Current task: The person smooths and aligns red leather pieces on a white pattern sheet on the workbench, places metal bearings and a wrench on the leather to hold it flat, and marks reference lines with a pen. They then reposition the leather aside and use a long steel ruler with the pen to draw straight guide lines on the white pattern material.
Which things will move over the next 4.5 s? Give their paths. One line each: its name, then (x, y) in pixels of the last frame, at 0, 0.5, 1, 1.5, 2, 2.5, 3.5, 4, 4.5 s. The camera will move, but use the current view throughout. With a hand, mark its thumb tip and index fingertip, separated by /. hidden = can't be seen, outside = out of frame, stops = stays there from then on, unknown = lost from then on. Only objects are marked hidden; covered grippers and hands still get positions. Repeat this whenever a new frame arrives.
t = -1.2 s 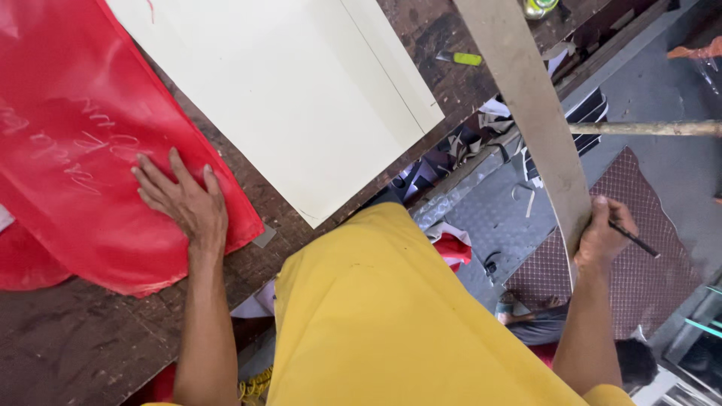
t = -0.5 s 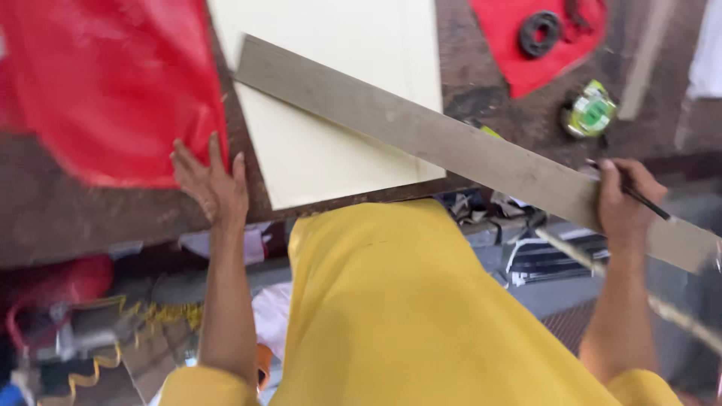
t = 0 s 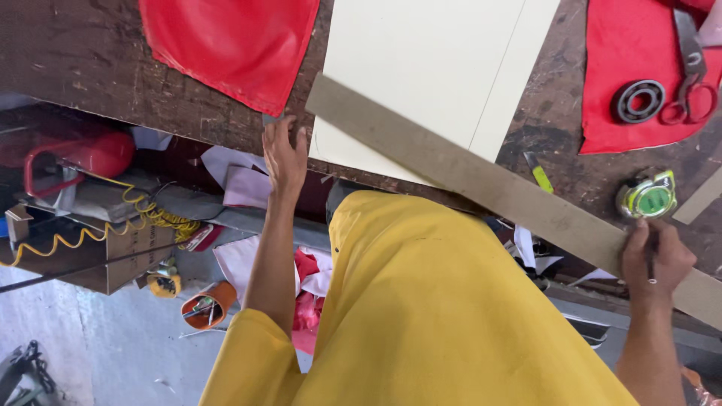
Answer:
long steel ruler: (519, 203) (520, 216) (514, 209) (513, 142) (457, 157) (419, 131) (385, 36) (397, 72) (420, 68)
black pen: (651, 255) (641, 267) (656, 271) (580, 290) (524, 273) (484, 237) (458, 109) (470, 147) (496, 130)
red leather piece with handwriting: (231, 34) (231, 34) outside outside outside outside stops
left hand: (303, 132)/(293, 119) (311, 131)/(300, 116) (302, 103)/(293, 81) (281, 18)/outside outside outside outside (282, 23)/outside outside
right hand: (648, 233)/(649, 230) (640, 248)/(643, 243) (650, 248)/(653, 245) (579, 256)/(575, 257) (529, 236)/(532, 240) (487, 205)/(493, 206) (451, 86)/(463, 74) (464, 125)/(476, 114) (489, 98)/(503, 93)

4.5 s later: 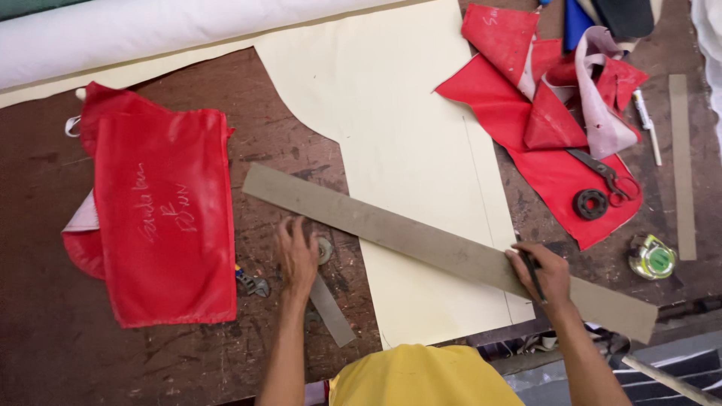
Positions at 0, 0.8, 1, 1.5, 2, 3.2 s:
long steel ruler: (446, 250) (334, 169) (329, 170) (319, 205) (340, 173) (345, 180)
black pen: (531, 272) (410, 161) (456, 166) (507, 105) stops
red leather piece with handwriting: (161, 209) (123, 202) (133, 198) (181, 176) (181, 176) hidden
pointed red leather offcut: (539, 160) (539, 160) (539, 160) (562, 169) (558, 162) (534, 140)
left hand: (314, 236)/(299, 217) (222, 205)/(189, 186) (215, 210)/(183, 191) (204, 224)/(176, 211) (222, 232)/(187, 216) unknown
right hand: (510, 252)/(516, 244) (399, 158)/(402, 141) (441, 161)/(450, 144) (496, 109)/(506, 87) (477, 135)/(504, 93) (481, 132)/(508, 91)

